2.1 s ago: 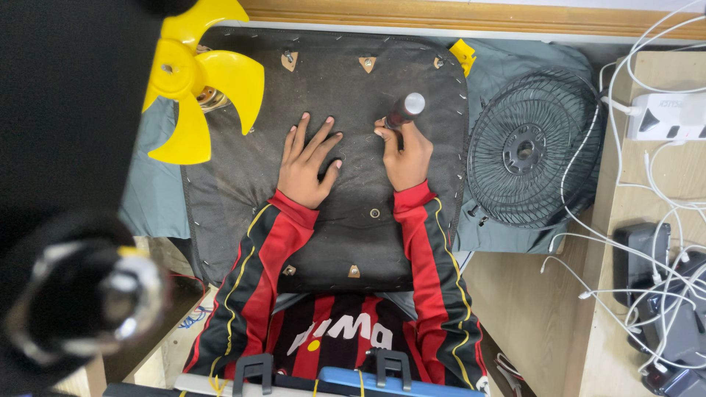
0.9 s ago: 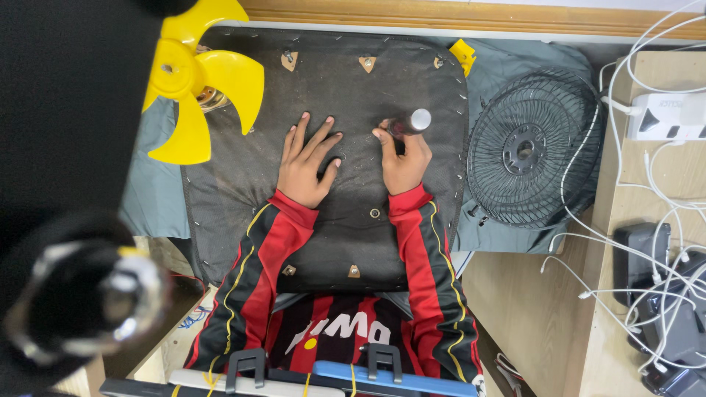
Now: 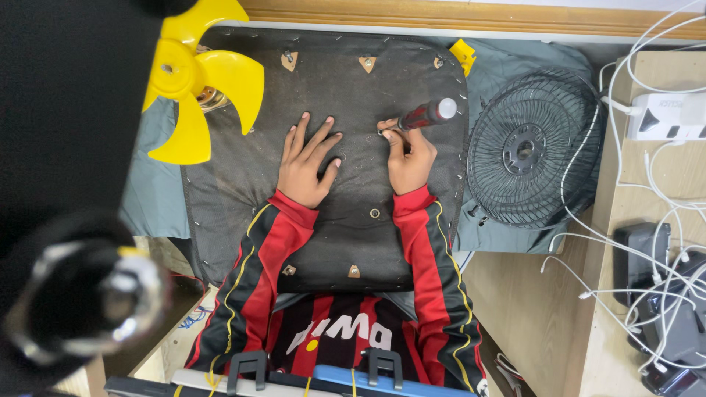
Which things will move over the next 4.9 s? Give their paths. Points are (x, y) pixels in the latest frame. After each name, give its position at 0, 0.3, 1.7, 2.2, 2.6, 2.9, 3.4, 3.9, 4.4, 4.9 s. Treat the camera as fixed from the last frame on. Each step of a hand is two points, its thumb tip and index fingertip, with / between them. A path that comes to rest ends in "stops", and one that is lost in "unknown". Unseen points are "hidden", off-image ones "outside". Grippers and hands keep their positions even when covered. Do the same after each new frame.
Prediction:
red and black screwdriver: (415, 118) (409, 112) (400, 105) (412, 104) (408, 117) (413, 128) (408, 113) (396, 110) (407, 109) (411, 90)

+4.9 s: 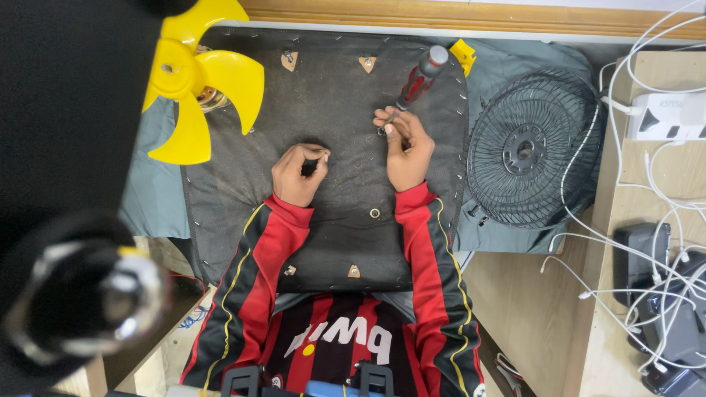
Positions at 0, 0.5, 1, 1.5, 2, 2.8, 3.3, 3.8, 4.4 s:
red and black screwdriver: (411, 92) (426, 127) (408, 95) (413, 102) (396, 130) (422, 110) (396, 103) (398, 101) (395, 95)
left hand: (325, 155)/(317, 157) (325, 148)/(327, 131) (313, 135)/(311, 127) (317, 140)/(316, 134) (315, 137)/(317, 130) (314, 135)/(316, 129) (318, 136)/(323, 129) (341, 153)/(351, 136) (347, 163)/(357, 136)
right hand: (387, 126)/(389, 114) (387, 127)/(391, 110) (384, 125)/(385, 112) (384, 127)/(386, 118) (378, 129)/(375, 123) (393, 126)/(392, 114) (387, 127)/(394, 127) (379, 126)/(381, 114) (386, 121)/(406, 98)

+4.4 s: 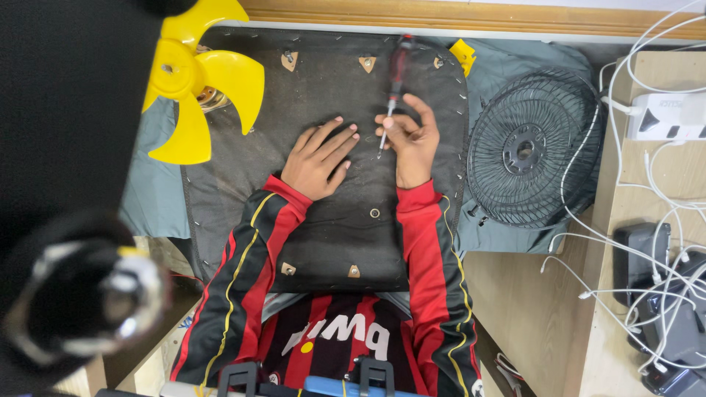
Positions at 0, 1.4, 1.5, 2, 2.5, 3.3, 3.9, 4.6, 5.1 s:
red and black screwdriver: (394, 94) (394, 112) (383, 109) (405, 116) (381, 110) (387, 117) (407, 110) (375, 123) (380, 116)
right hand: (385, 120)/(405, 97) (387, 124)/(385, 117) (383, 124)/(380, 121) (381, 125)/(384, 120) (373, 125)/(387, 121) (376, 127)/(379, 124) (385, 130)/(384, 120) (381, 131)/(385, 124) (385, 130)/(386, 117)

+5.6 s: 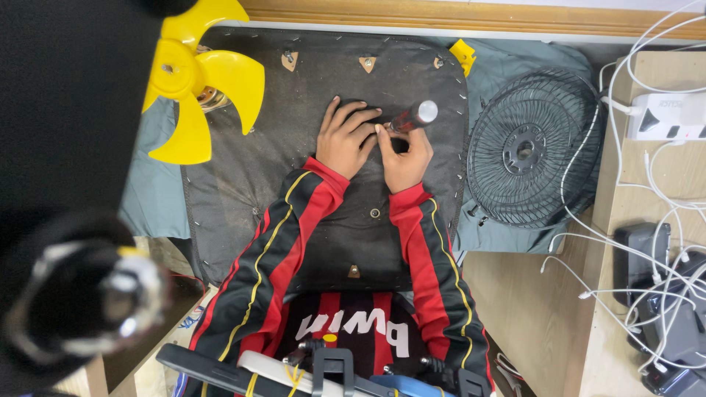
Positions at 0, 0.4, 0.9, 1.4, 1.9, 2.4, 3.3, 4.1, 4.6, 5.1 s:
red and black screwdriver: (405, 120) (410, 119) (411, 115) (379, 113) (398, 109) (408, 107) (393, 114) (413, 108) (411, 101) (401, 106)

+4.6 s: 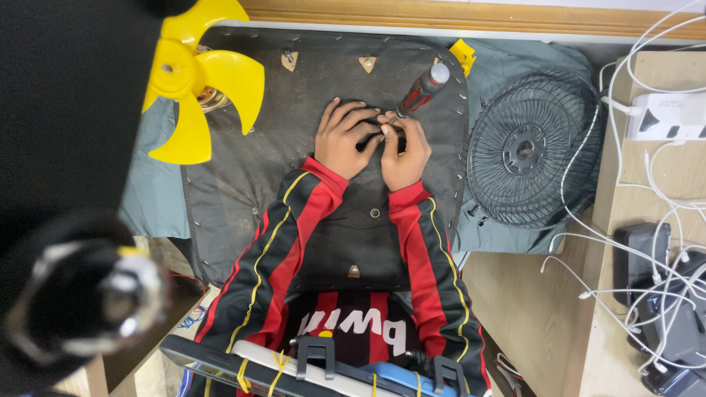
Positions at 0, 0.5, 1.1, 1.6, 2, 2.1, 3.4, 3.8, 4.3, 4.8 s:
red and black screwdriver: (411, 101) (402, 107) (395, 117) (405, 109) (409, 114) (407, 114) (403, 102) (401, 117) (404, 111) (406, 158)

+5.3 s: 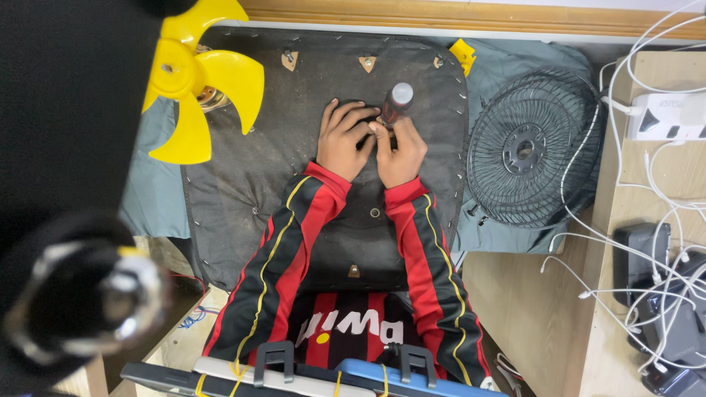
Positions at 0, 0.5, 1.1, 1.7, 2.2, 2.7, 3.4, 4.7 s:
red and black screwdriver: (392, 111) (399, 116) (385, 108) (415, 115) (386, 107) (387, 100) (382, 96) (419, 104)
left hand: (373, 132)/(374, 125) (377, 132)/(374, 131) (375, 135)/(372, 132) (375, 134)/(373, 130) (375, 134)/(374, 128) (374, 133)/(376, 129) (376, 135)/(378, 129) (341, 172)/(324, 128)
right hand: (375, 122)/(383, 121) (388, 126)/(387, 120) (374, 125)/(390, 121) (379, 124)/(389, 115) (375, 127)/(383, 120) (373, 120)/(387, 118) (372, 120)/(387, 118) (389, 123)/(392, 116)

